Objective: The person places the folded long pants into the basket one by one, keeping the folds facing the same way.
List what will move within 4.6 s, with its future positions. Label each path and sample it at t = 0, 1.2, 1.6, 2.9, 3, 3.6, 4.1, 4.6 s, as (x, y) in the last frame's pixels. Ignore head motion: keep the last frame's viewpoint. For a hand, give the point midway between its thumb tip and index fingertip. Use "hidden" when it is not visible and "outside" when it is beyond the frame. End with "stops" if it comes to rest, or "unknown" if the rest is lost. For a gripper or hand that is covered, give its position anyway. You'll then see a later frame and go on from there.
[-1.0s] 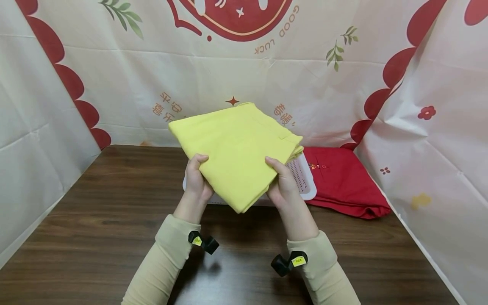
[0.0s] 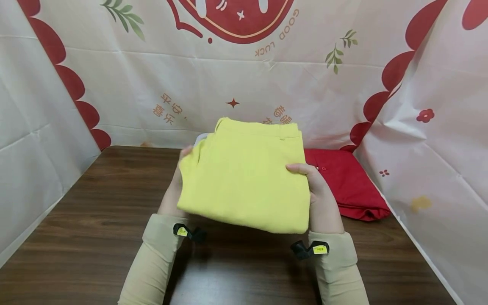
folded yellow pants: (247, 176) (233, 143) (248, 144) (252, 178) (253, 179) (251, 160) (251, 157) (251, 148)
left hand: (209, 154) (210, 149) (227, 150) unknown
right hand: (290, 164) (310, 150) (290, 151) (297, 160) (296, 161) (296, 157) (296, 151) (295, 141)

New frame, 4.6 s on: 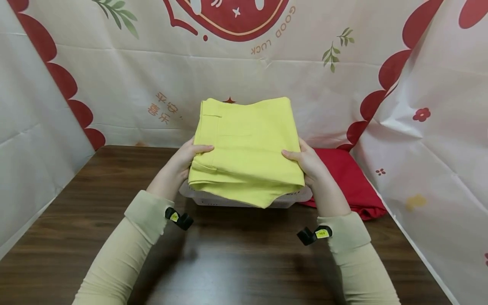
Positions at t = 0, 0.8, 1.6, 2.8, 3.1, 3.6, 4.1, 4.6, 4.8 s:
folded yellow pants: (247, 147) (245, 155) (245, 159) (245, 162) (245, 162) (245, 162) (245, 165) stops
left hand: (220, 138) (222, 150) (224, 160) (222, 167) (221, 151) (223, 150) (223, 158) (224, 160) (225, 162)
right hand: (292, 140) (286, 149) (287, 161) (287, 167) (290, 154) (287, 157) (285, 163) (283, 171) (282, 171)

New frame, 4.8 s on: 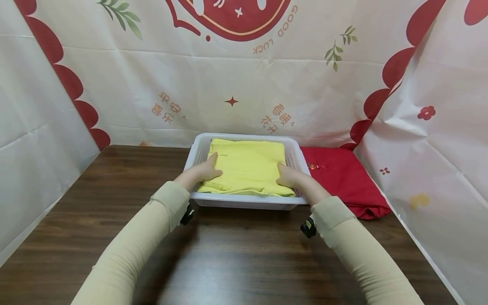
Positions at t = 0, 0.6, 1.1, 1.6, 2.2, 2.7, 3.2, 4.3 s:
left hand: (227, 161) (239, 176) (239, 181) (238, 181) (237, 164) (235, 152) (235, 159) (239, 160)
right hand: (285, 170) (275, 178) (275, 185) (275, 186) (278, 170) (277, 156) (276, 158) (273, 165)

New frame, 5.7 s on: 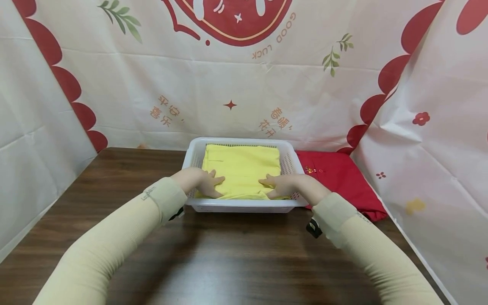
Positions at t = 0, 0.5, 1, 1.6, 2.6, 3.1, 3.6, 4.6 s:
left hand: (231, 187) (234, 187) (243, 194) (249, 176) (255, 158) (262, 163) (266, 168) (259, 163)
right hand: (270, 189) (268, 191) (275, 207) (279, 204) (280, 202) (280, 202) (280, 202) (285, 200)

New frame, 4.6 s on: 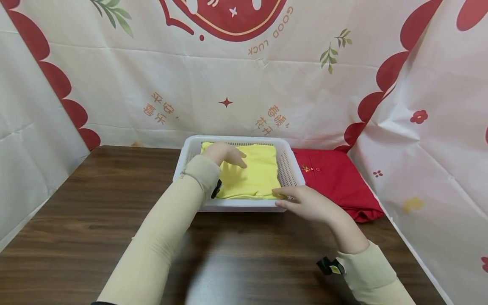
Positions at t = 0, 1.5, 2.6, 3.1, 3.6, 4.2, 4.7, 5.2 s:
left hand: (255, 162) (305, 158) (340, 171) (345, 188) (331, 194) (320, 191) (321, 199) (320, 197)
right hand: (281, 200) (358, 175) (376, 183) (375, 188) (377, 193) (379, 195) (379, 196) (386, 202)

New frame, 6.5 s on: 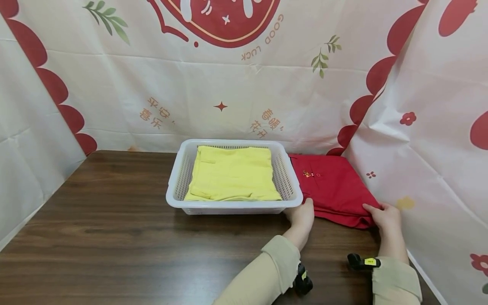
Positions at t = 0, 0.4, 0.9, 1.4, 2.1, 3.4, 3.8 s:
folded red pants: (332, 189) (333, 189) (333, 188) (340, 188) (354, 187) (362, 169) (355, 161)
left hand: (305, 192) (310, 189) (309, 193) (314, 192) (324, 181) (329, 166) (316, 160)
right hand: (377, 204) (377, 201) (376, 197) (386, 194) (403, 189) (427, 173) (418, 166)

